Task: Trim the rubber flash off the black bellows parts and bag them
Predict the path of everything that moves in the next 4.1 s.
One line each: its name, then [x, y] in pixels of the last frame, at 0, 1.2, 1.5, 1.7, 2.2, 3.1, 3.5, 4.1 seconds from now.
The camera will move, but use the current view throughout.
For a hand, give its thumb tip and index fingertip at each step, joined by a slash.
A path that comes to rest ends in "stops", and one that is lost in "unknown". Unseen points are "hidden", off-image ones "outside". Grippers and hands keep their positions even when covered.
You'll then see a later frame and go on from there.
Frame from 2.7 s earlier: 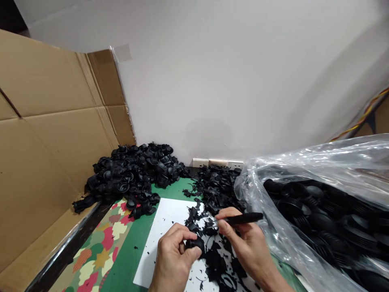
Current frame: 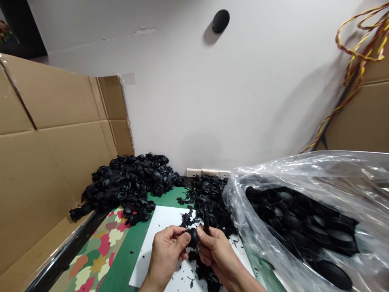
black-handled trimming tool: [207, 224] [282, 206] [309, 200] [256, 193] [206, 213] [226, 207] [226, 217] [220, 224]
left hand: [190, 232]/[188, 235] [188, 225]/[193, 227] [175, 227]/[180, 224] [184, 222]/[188, 221] [184, 223]/[188, 226] [183, 213]/[181, 221] [187, 221]/[181, 227] [191, 225]/[180, 221]

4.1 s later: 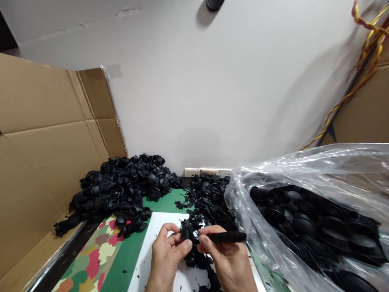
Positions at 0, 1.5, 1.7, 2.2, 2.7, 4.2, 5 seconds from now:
black-handled trimming tool: [225, 237] [188, 242] [188, 245] [194, 230] [215, 207] [223, 207] [207, 238]
black rubber bellows part: [188, 235] [188, 234] [185, 231] [181, 235] [178, 242] [198, 271] [194, 246]
left hand: [192, 239]/[179, 234] [185, 229]/[181, 225] [188, 232]/[183, 232] [181, 229]/[181, 235] [177, 230]/[176, 242] [195, 263]/[186, 251] [190, 236]/[190, 227]
right hand: [200, 235]/[200, 236] [199, 244]/[195, 250] [196, 246]/[191, 249] [186, 239]/[192, 248] [208, 207]/[212, 216] [210, 209]/[210, 219] [196, 247]/[194, 251]

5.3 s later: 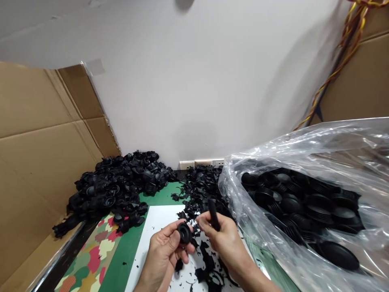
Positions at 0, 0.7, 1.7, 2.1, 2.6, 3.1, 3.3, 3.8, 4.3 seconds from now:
black-handled trimming tool: [214, 216] [221, 214] [222, 217] [216, 223] [199, 233] [205, 228] stops
black rubber bellows part: [184, 234] [184, 244] [179, 239] [180, 240] [190, 250] [187, 254] [186, 254] [187, 251] [186, 250]
left hand: [184, 230]/[187, 223] [182, 232]/[191, 233] [178, 232]/[180, 235] [178, 230]/[179, 240] [188, 234]/[192, 251] [187, 234]/[188, 255] [186, 233]/[186, 253] [183, 229]/[189, 255] [183, 228]/[188, 251]
right hand: [198, 218]/[200, 228] [210, 212]/[219, 226] [215, 216]/[217, 225] [204, 222]/[204, 231] [193, 237]/[197, 248] [190, 242]/[193, 248] [190, 241]/[192, 248] [187, 238]/[190, 247] [194, 247]/[191, 247]

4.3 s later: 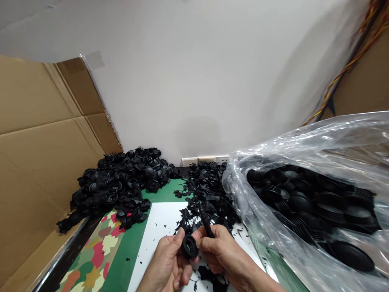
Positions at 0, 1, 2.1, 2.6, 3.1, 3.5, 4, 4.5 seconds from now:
black-handled trimming tool: [207, 225] [185, 254] [203, 240] [208, 225] [213, 220] [221, 211] [201, 228] [205, 225]
black rubber bellows part: [190, 247] [192, 244] [189, 245] [189, 247] [185, 245] [187, 244] [188, 241] [189, 238]
left hand: [186, 225]/[191, 248] [190, 230]/[190, 247] [186, 227]/[187, 245] [186, 228]/[190, 240] [183, 226]/[188, 241] [182, 225]/[187, 236] [183, 227]/[186, 234] [186, 230]/[181, 231]
right hand: [197, 244]/[194, 244] [202, 245]/[194, 250] [201, 238]/[194, 245] [208, 229]/[207, 232] [203, 224]/[206, 233] [209, 214]/[205, 219] [193, 233]/[192, 238] [190, 227]/[189, 233]

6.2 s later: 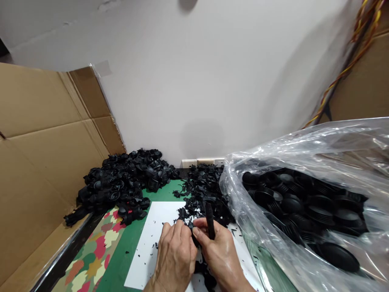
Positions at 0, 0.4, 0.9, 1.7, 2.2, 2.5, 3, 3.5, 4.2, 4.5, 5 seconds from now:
black rubber bellows part: [194, 235] [192, 234] [195, 237] [194, 234] [195, 235] [196, 235] [194, 231] [198, 226] [186, 232] [187, 231] [189, 232]
left hand: [185, 234]/[194, 244] [187, 227]/[185, 239] [183, 234]/[191, 245] [169, 222]/[170, 225] [184, 233]/[192, 241] [185, 234]/[193, 247] [169, 210]/[163, 227] [193, 240]/[187, 208] [188, 240]/[187, 223] [188, 238]/[186, 222] [189, 237]/[190, 225]
right hand: [194, 227]/[195, 223] [193, 220]/[195, 222] [193, 224]/[197, 225] [195, 225]/[199, 224] [195, 224]/[198, 224] [194, 223]/[198, 223] [193, 218]/[198, 221] [192, 219]/[194, 230] [192, 224]/[198, 239] [193, 221]/[199, 235] [193, 220]/[202, 235]

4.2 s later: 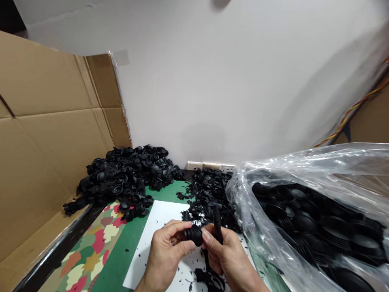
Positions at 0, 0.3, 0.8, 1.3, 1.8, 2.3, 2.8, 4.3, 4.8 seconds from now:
black-handled trimming tool: [218, 224] [219, 223] [219, 222] [215, 228] [212, 227] [216, 228] [213, 227] [231, 213] [235, 229]
black rubber bellows part: [193, 235] [195, 235] [196, 236] [185, 230] [189, 235] [190, 234] [188, 236] [182, 238] [185, 241]
left hand: [196, 244]/[195, 226] [195, 242]/[194, 225] [197, 242]/[197, 229] [183, 219]/[185, 236] [197, 244]/[195, 221] [193, 239]/[190, 224] [189, 238]/[188, 230] [185, 237]/[185, 238] [187, 241]/[187, 242]
right hand: [202, 228]/[205, 244] [203, 226]/[206, 240] [202, 224]/[209, 240] [194, 234]/[194, 230] [193, 233]/[197, 240] [196, 231]/[201, 239] [194, 232]/[198, 241] [217, 214]/[208, 215] [206, 231]/[206, 230]

